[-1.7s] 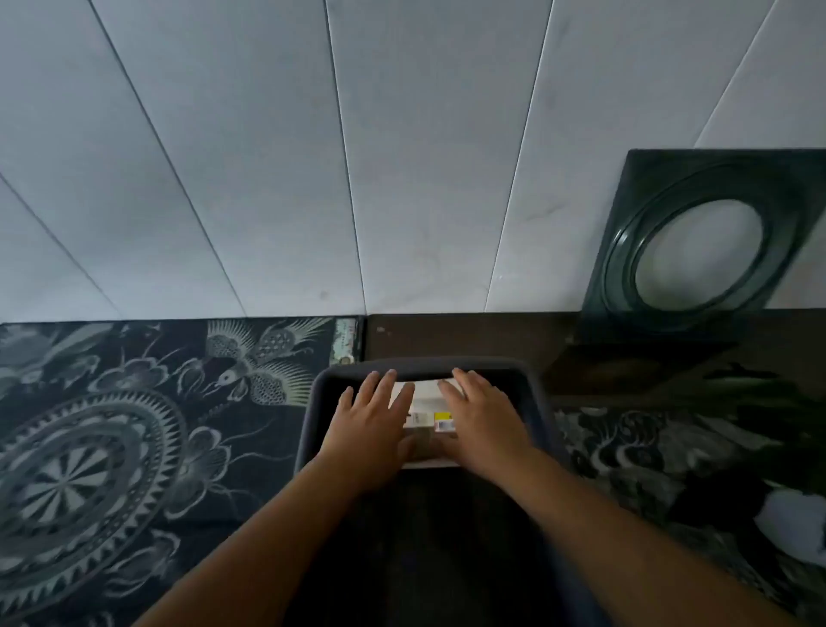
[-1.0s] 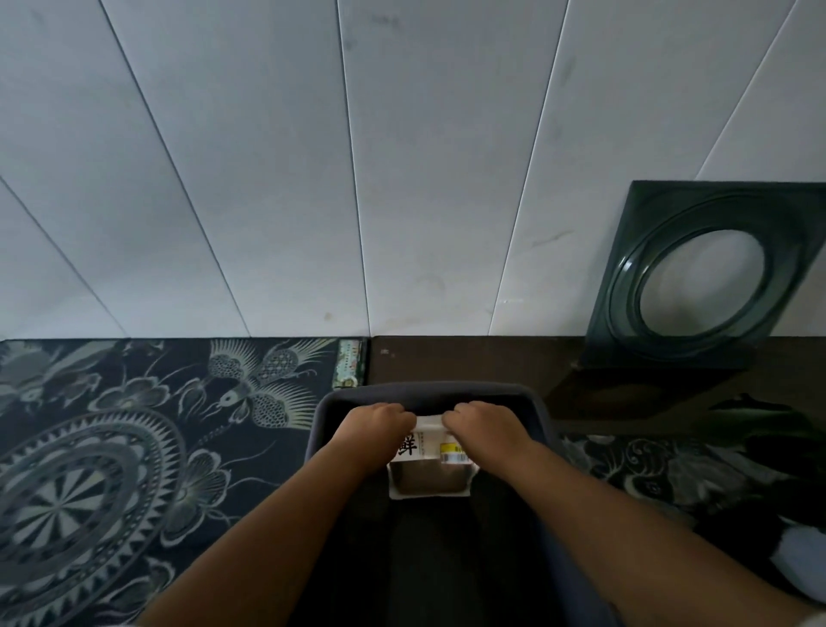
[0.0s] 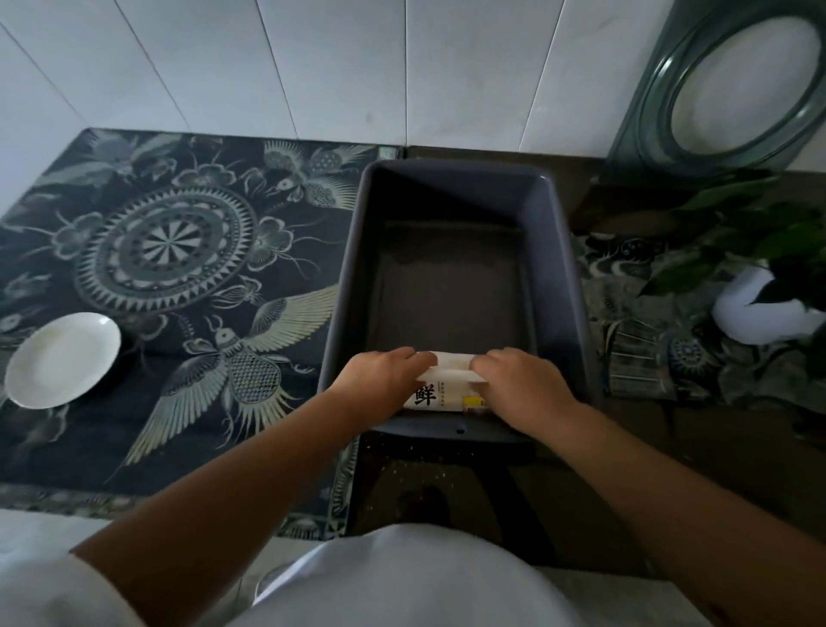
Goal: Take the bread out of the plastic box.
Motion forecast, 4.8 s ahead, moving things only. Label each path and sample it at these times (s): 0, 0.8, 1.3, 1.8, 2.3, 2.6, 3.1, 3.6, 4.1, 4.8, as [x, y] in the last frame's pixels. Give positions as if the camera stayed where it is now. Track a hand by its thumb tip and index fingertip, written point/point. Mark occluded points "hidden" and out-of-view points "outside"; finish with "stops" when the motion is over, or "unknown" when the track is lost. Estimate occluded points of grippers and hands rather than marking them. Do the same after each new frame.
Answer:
white paper bread bag: [445, 385] [459, 390] [458, 385] [460, 385] [460, 385] [457, 385] [461, 378] [471, 381] [453, 342] [457, 353]
left hand: [416, 386]/[429, 357] [428, 382]/[450, 356] [445, 376]/[436, 371] [439, 370]/[437, 364] [449, 375]/[433, 363] [432, 378]/[435, 372] [422, 356]/[451, 339] [442, 384]/[443, 372] [434, 394]/[435, 385] [395, 393]/[396, 360]
right hand: [472, 385]/[475, 373] [480, 372]/[478, 372] [464, 393]/[486, 379] [483, 373]/[491, 382] [473, 381]/[487, 372] [479, 380]/[479, 381] [487, 354]/[486, 367] [483, 354]/[476, 369] [492, 293]/[484, 285] [528, 404]/[526, 370]

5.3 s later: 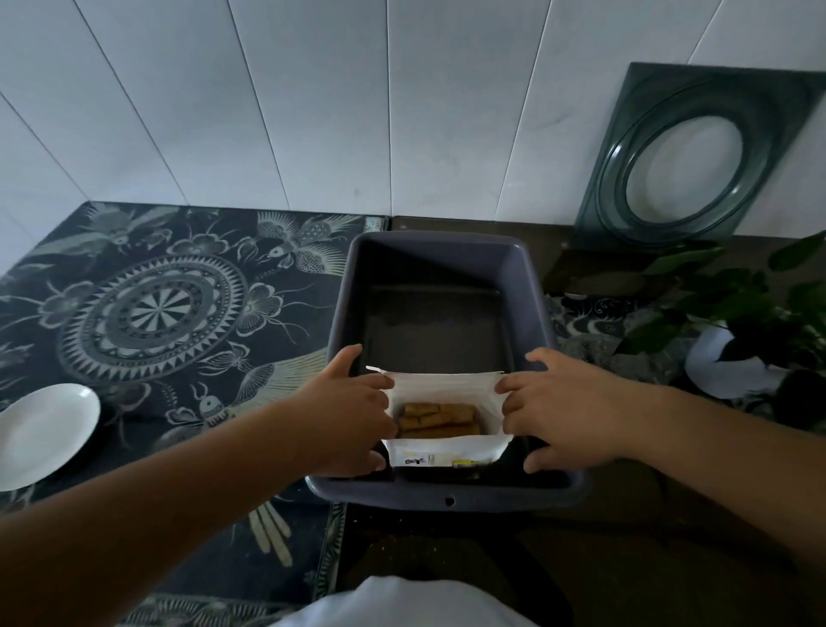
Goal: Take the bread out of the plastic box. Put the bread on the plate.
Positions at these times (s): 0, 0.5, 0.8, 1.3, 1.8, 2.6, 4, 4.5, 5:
white paper bread bag: [443, 420] [438, 410] [446, 399] [451, 400] [456, 400] [440, 425] stops
stack of bread slices: [438, 420] [438, 420] hidden hidden hidden [473, 334] [451, 405] outside outside
left hand: [386, 460]/[390, 432] [380, 454]/[406, 437] [376, 446]/[410, 429] [405, 442]/[410, 422] [417, 417]/[423, 390] [462, 351]/[447, 286] [425, 378]/[420, 362] outside/[127, 601] unknown
right hand: [520, 466]/[505, 433] [444, 409]/[462, 423] [406, 436]/[415, 426] [399, 418]/[399, 400] [415, 416]/[414, 411] [430, 343]/[414, 278] [475, 398]/[463, 356] outside/[229, 514] unknown

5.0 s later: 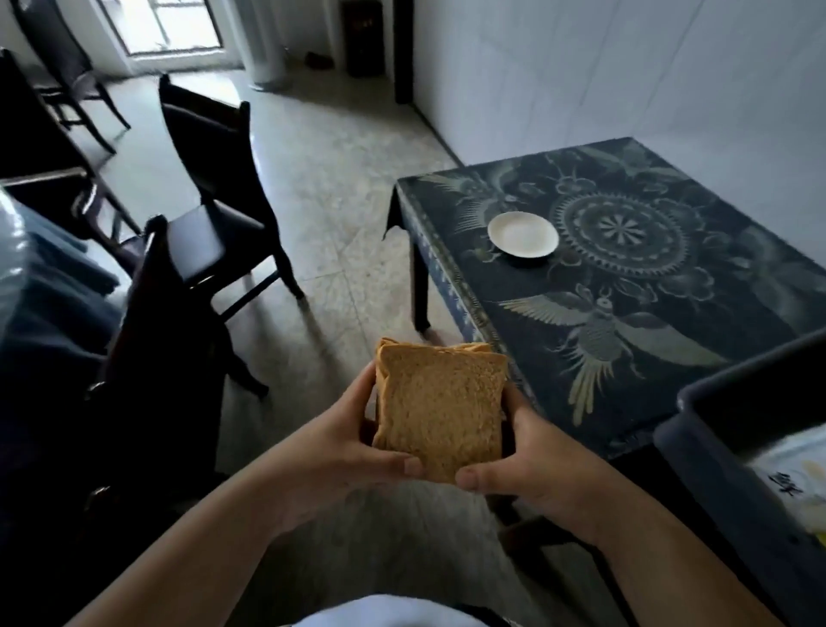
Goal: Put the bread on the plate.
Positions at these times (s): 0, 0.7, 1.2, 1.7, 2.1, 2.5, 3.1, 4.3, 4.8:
stack of bread slices: [440, 408] [247, 380] [282, 277] [255, 200] [288, 164] [378, 152] [472, 175] [538, 223] [544, 224]
left hand: [426, 472]/[401, 348] [238, 434]/[205, 367] [282, 309]/[246, 266] [249, 229]/[234, 192] [276, 172]/[274, 159] [365, 157]/[368, 145] [451, 179]/[474, 169] [521, 218]/[535, 214] [528, 217]/[535, 216]
right hand: [452, 485]/[462, 370] [271, 436]/[278, 357] [298, 310]/[301, 271] [261, 226]/[275, 197] [284, 178]/[307, 167] [371, 165]/[393, 158] [447, 180]/[483, 181] [525, 225]/[547, 234] [530, 224]/[554, 238]

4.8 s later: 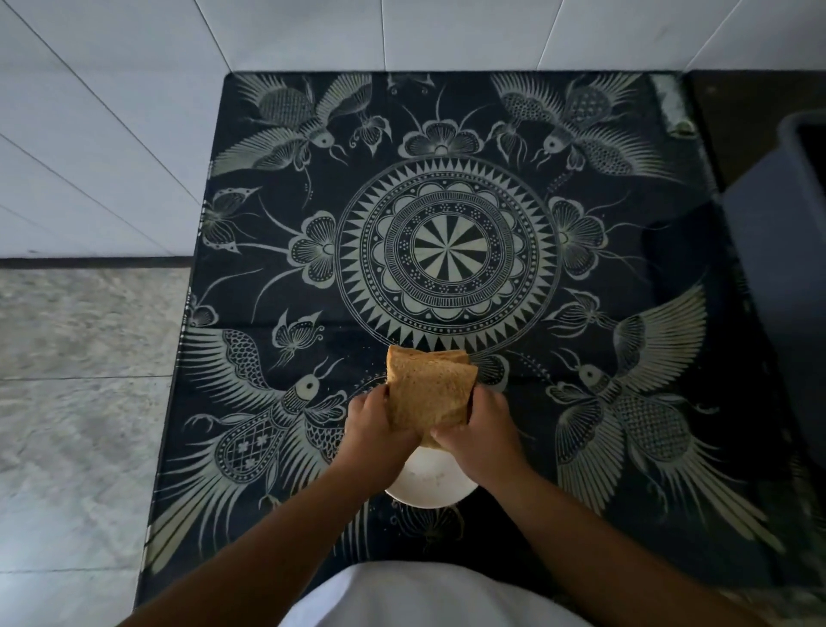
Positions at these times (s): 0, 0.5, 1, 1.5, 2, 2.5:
stack of bread slices: [430, 392] [429, 409] [428, 413] [429, 437] stops
left hand: [419, 427]/[392, 386] [422, 446]/[402, 408] [422, 458]/[402, 420] [409, 490]/[395, 454] [415, 494]/[402, 451] [415, 489]/[402, 457]
right hand: [429, 425]/[460, 386] [435, 441]/[460, 397] [437, 456]/[453, 405] [436, 490]/[458, 437] [441, 495]/[461, 443] [442, 492]/[462, 443]

